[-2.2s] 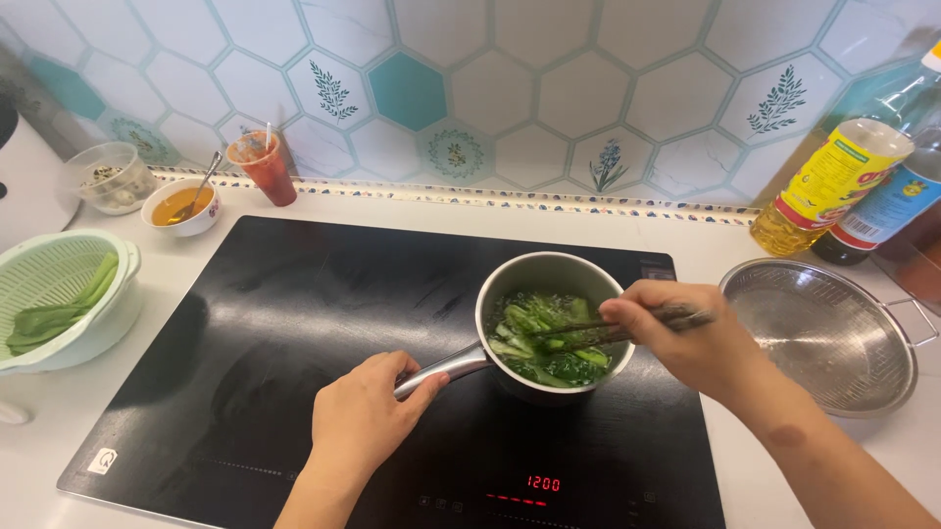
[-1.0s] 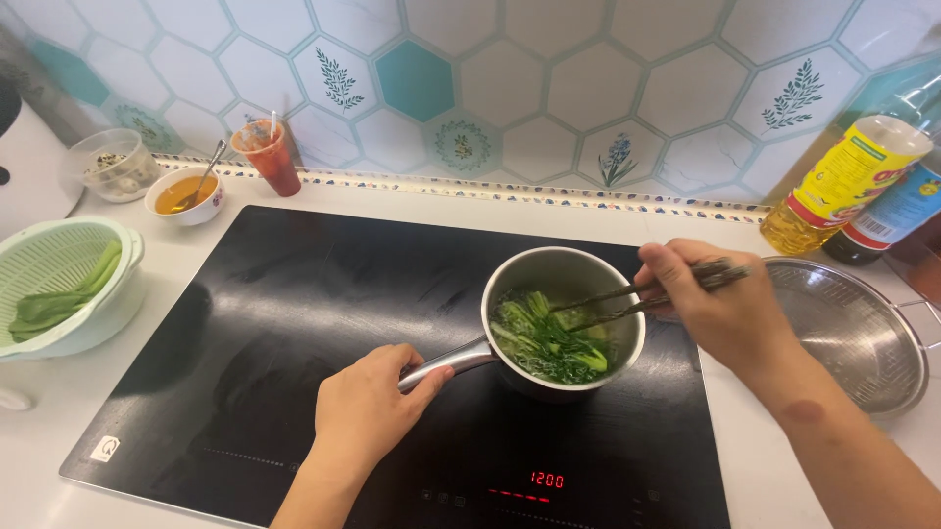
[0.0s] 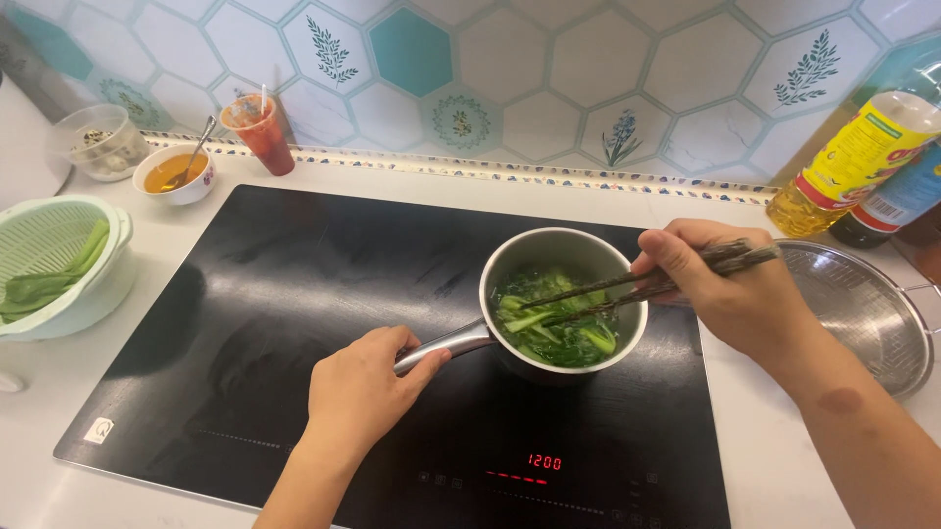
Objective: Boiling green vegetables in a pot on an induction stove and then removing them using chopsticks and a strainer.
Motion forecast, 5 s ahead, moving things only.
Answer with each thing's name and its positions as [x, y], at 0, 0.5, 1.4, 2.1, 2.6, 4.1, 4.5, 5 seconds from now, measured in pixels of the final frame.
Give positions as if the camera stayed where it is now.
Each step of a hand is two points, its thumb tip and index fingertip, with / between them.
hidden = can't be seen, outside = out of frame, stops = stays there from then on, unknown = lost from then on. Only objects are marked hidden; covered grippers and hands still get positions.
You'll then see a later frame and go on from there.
dark wooden chopsticks: [654, 284] [658, 272] [651, 287] [643, 289] [649, 295] [624, 302] [663, 272] [655, 298]
right hand: [653, 243]/[639, 265] [650, 255]/[640, 258] [660, 238]/[640, 261] [635, 257]/[632, 276] [634, 246]/[631, 284] [612, 272]/[611, 292] [665, 232]/[655, 256] [657, 259]/[652, 286]

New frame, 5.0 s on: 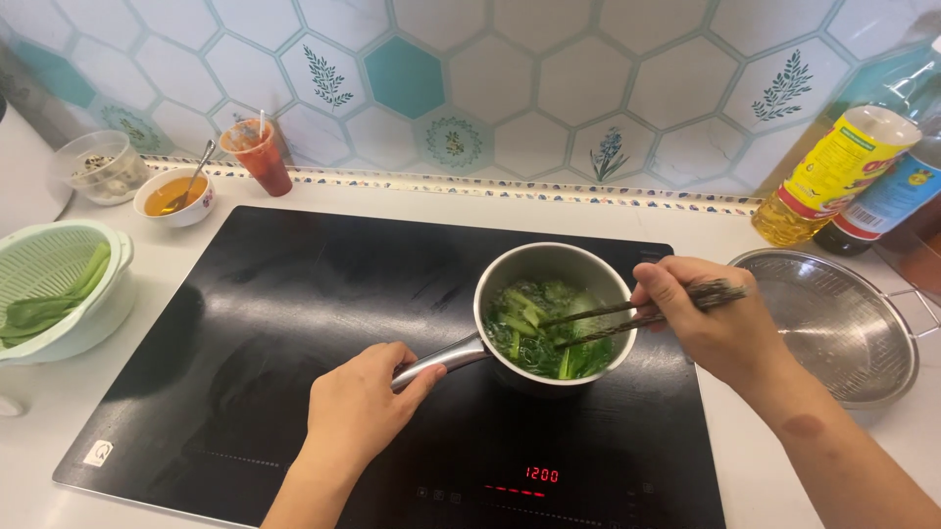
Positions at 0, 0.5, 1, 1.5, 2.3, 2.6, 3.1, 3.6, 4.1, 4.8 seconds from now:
dark wooden chopsticks: [644, 312] [705, 292] [710, 285] [693, 295] [690, 285] [670, 277] [742, 231] [708, 309] [613, 347] [732, 313]
steel mesh strainer: [820, 326] [820, 326] [820, 326] [820, 326] [820, 326] [786, 375] hidden [347, 282] [323, 249] [335, 225]
large bunch of boiled greens: [545, 331] [550, 330] [550, 330] [550, 330] [550, 330] [550, 330] [550, 330] [550, 330] [539, 343] [570, 307]
left hand: [439, 372]/[406, 369] [447, 377]/[416, 364] [456, 370]/[428, 357] [626, 487]/[604, 471] [730, 421]/[675, 379] [694, 381]/[669, 363] [644, 423]/[627, 381] [285, 323]/[274, 305] [292, 309]/[278, 295] [305, 284]/[287, 270]
right hand: [644, 274]/[640, 300] [729, 228]/[702, 271] [721, 244]/[701, 267] [695, 259]/[679, 281] [731, 243]/[699, 262] [718, 224]/[684, 255] [795, 184]/[761, 209] [737, 286]/[711, 289] [600, 329]/[595, 322] [885, 271]/[777, 313]

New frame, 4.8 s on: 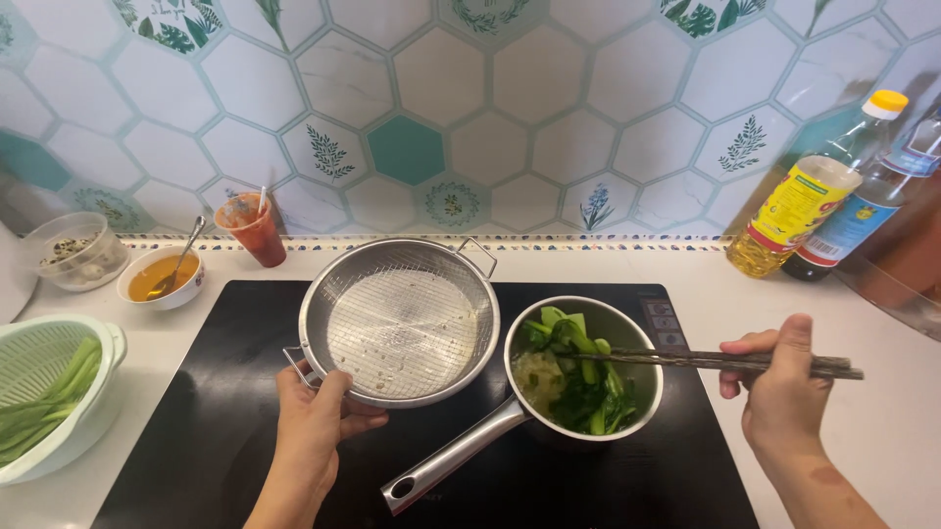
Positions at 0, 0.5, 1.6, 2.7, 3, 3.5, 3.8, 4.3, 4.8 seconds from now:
dark wooden chopsticks: [709, 360] [748, 318] [770, 91] [579, 338] [548, 327] [666, 315] [617, 364] [651, 353] [573, 373]
steel mesh strainer: [400, 322] [410, 321] [451, 332] [447, 339] [447, 342] [405, 334] [406, 336] [404, 330] [398, 331]
large bunch of boiled greens: [576, 367] [585, 327] [603, 116] [375, 329] [438, 343] [397, 337] [400, 339] [399, 332] [393, 333]
small clump of boiled greens: hidden hidden [518, 390] [518, 390] [518, 390] [518, 390] [518, 390] [518, 390] [496, 372]
left hand: [346, 371]/[321, 360] [355, 359]/[331, 354] [400, 359]/[382, 349] [399, 376]/[394, 369] [399, 381]/[393, 372] [345, 377]/[342, 365] [346, 379]/[341, 370] [343, 374]/[341, 369] [338, 374]/[335, 369]
right hand: [810, 319]/[742, 357] [883, 272]/[797, 322] [932, 119]/[911, 132] [592, 323]/[584, 333] [537, 339]/[532, 330] [679, 277]/[668, 292] [592, 330]/[607, 359] [642, 314]/[639, 333] [568, 368]/[563, 370]

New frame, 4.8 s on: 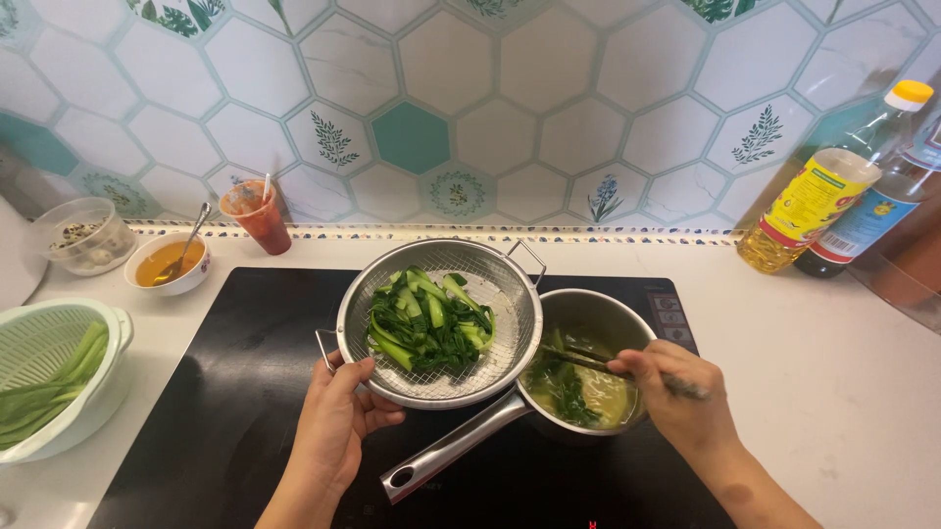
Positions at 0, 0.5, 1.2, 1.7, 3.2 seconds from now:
dark wooden chopsticks: [623, 369] [724, 337] [619, 297] [731, 270] [682, 267]
steel mesh strainer: [440, 323] [434, 321] [498, 334] [449, 316] [519, 338]
large bunch of boiled greens: [429, 322] [424, 321] [481, 335] [436, 317] [500, 331]
small clump of boiled greens: [562, 382] [584, 343] [440, 320] hidden hidden
left hand: [366, 359]/[362, 352] [362, 360]/[355, 350] [410, 365]/[408, 345] [374, 357]/[369, 342] [426, 360]/[425, 336]
right hand: [619, 363]/[611, 364] [812, 293]/[750, 328] [652, 252]/[622, 284] [829, 211]/[768, 256] [708, 247]/[684, 262]

